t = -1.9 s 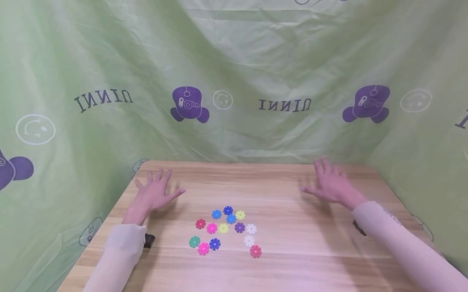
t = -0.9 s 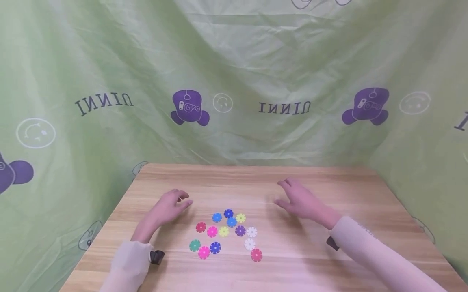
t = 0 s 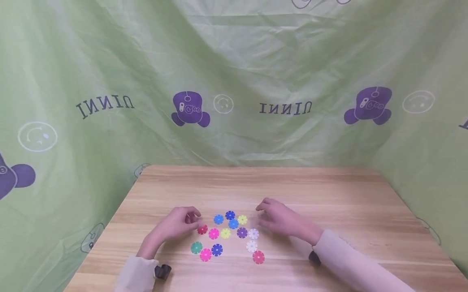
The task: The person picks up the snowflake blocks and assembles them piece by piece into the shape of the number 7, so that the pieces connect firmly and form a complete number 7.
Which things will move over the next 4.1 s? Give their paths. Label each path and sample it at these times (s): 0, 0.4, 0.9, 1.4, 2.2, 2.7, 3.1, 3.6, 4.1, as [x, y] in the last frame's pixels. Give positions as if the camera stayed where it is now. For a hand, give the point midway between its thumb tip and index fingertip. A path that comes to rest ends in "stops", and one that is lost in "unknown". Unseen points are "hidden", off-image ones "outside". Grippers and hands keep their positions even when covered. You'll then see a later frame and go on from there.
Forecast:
red snowflake block: [203, 230] [203, 229] [203, 228] [203, 229] [203, 229] [203, 227] [213, 219] [233, 215] [244, 211]
white snowflake block: [253, 234] [253, 234] [252, 234] [252, 233] [253, 232] [253, 231] [254, 223] [258, 213] [264, 205]
left hand: [200, 223] [203, 230] [203, 231] [203, 232] [203, 235] [205, 233] [217, 228] [234, 218] [244, 212]
right hand: [258, 217] [254, 228] [251, 234] [252, 235] [252, 236] [253, 232] [254, 223] [259, 214] [266, 206]

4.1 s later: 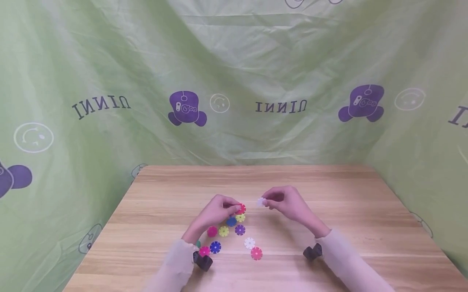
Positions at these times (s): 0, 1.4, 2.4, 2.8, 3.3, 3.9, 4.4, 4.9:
red snowflake block: [241, 208] [254, 205] [255, 207] [256, 205] [259, 202] stops
left hand: [241, 210] [255, 206] [257, 207] [252, 206] [239, 204] [231, 213] [230, 215] [231, 217]

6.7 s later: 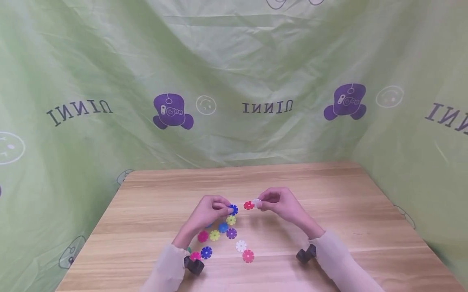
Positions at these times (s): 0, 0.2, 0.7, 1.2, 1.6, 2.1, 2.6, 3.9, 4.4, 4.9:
left hand: [231, 211] [232, 211] [236, 214] [237, 214] [237, 214] [237, 213] [237, 215] [234, 215] [230, 220] [230, 224]

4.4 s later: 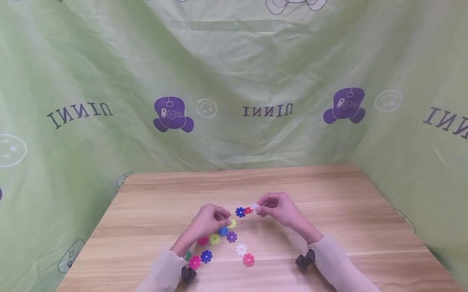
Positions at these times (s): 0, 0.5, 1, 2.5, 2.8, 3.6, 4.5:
yellow snowflake block: [232, 223] [232, 223] [232, 223] [233, 219] [231, 215] [232, 215] [235, 211]
left hand: [230, 223] [230, 227] [232, 226] [231, 221] [229, 216] [230, 216] [233, 211]

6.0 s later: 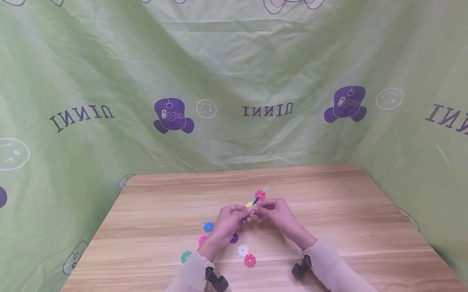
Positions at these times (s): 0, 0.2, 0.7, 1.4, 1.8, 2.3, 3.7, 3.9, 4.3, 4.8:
light blue snowflake block: [208, 227] [208, 227] [208, 227] [208, 227] [209, 227] [209, 227] [244, 216] [245, 215] stops
left hand: [251, 211] [251, 212] [232, 212] [212, 227] [209, 229] [208, 232] [243, 220] [244, 219] [245, 219] [248, 220]

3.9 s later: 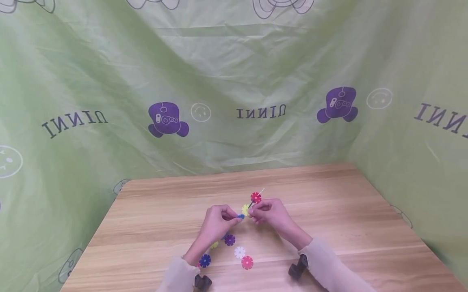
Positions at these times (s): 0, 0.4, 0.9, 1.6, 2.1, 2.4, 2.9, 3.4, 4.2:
red snowflake block: [256, 197] [257, 199] [258, 201] [258, 200] [259, 199] [259, 196] [247, 198] [242, 194] [245, 189]
white snowflake block: [262, 191] [263, 194] [265, 195] [265, 194] [265, 194] [263, 191] [244, 194] [239, 191] [244, 184]
dark blue snowflake block: [251, 204] [251, 206] [252, 206] [252, 206] [252, 205] [254, 203] [248, 203] [244, 199] [247, 194]
light blue snowflake block: [241, 217] [241, 216] [244, 216] [243, 216] [243, 216] [247, 216] [252, 213] [250, 211] [251, 208]
pink snowflake block: [200, 243] [200, 243] [200, 243] [200, 243] [200, 243] [200, 243] [200, 243] [203, 242] [207, 231]
left hand: [239, 221] [241, 220] [244, 221] [244, 221] [232, 224] [220, 225] [208, 230] [205, 246] [207, 233]

